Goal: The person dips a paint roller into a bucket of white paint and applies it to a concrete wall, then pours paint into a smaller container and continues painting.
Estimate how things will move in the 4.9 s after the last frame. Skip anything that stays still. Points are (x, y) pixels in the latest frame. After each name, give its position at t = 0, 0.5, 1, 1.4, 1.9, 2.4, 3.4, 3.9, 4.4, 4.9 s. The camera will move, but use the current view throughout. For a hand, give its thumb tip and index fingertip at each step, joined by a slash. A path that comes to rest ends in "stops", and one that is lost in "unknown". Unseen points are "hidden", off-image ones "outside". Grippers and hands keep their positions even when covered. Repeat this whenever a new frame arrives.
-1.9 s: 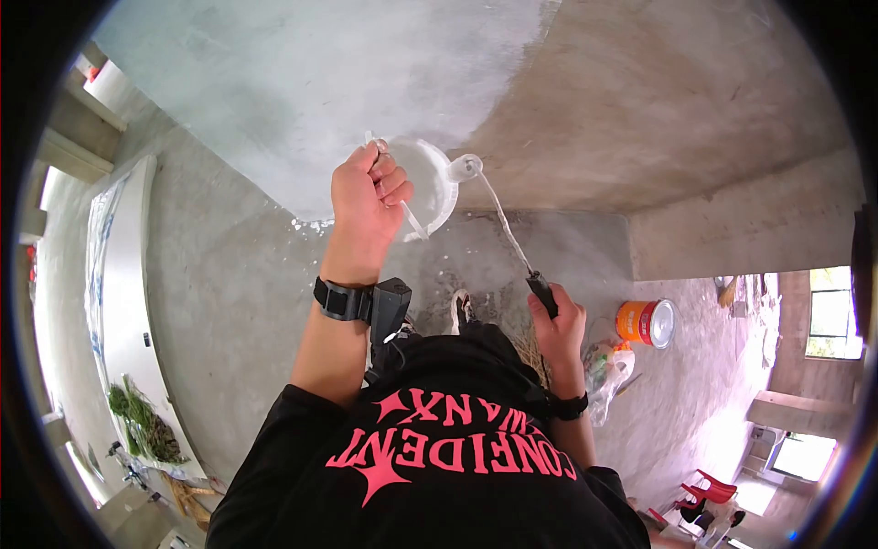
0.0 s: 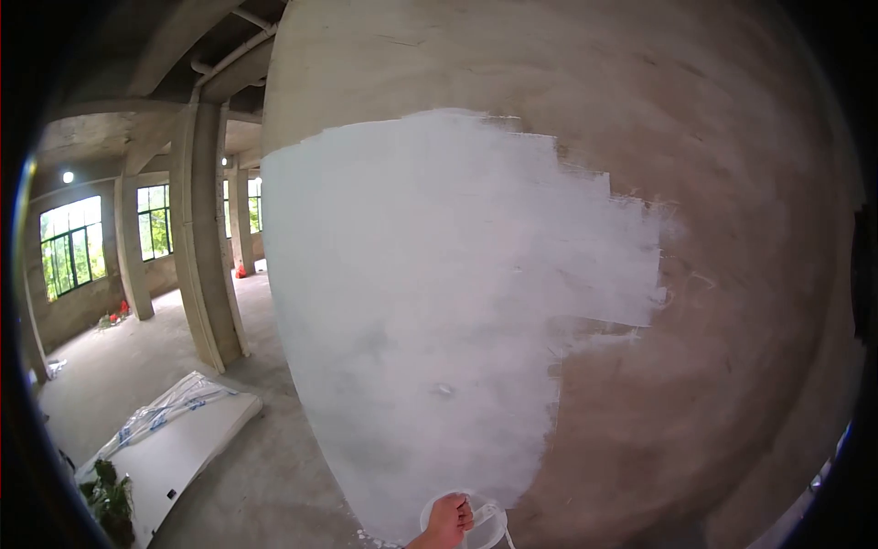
small white paint bucket: hidden hidden (453, 523) (441, 525) (420, 536) outside (393, 547) (407, 542) (431, 525) (437, 524)
paint roller with dark handle: hidden hidden (499, 548) (525, 538) (542, 499) (586, 395) (580, 397) (573, 420) (563, 450) (553, 479)

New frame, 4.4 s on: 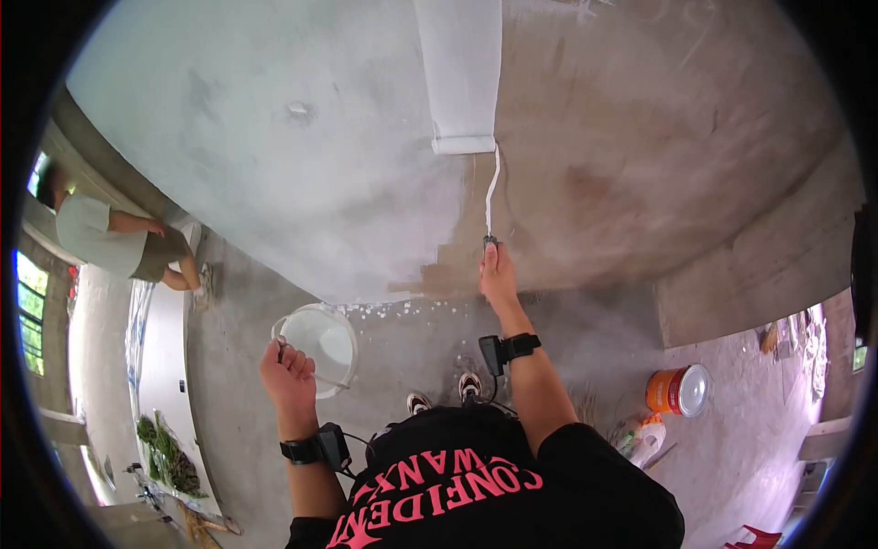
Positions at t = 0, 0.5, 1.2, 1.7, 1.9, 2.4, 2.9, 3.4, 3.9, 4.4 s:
paint roller with dark handle: (490, 192) (484, 231) (480, 248) (474, 258) (470, 259) (475, 251) (476, 210) (488, 131) outside (449, 99)
left hand: (276, 339)/(282, 343) (283, 334)/(290, 337) (277, 337)/(284, 339) (269, 346)/(277, 346) (268, 349)/(276, 349) (264, 350)/(272, 350) (271, 329)/(277, 333) (280, 322)/(284, 330) stops
right hand: (490, 245)/(486, 254) (486, 270)/(480, 285) (484, 275)/(481, 291) (477, 275)/(475, 290) (474, 274)/(472, 288) (478, 266)/(477, 283) (489, 241)/(486, 264) (514, 203)/(498, 241) outside/(477, 44) (453, 172)/(444, 200)

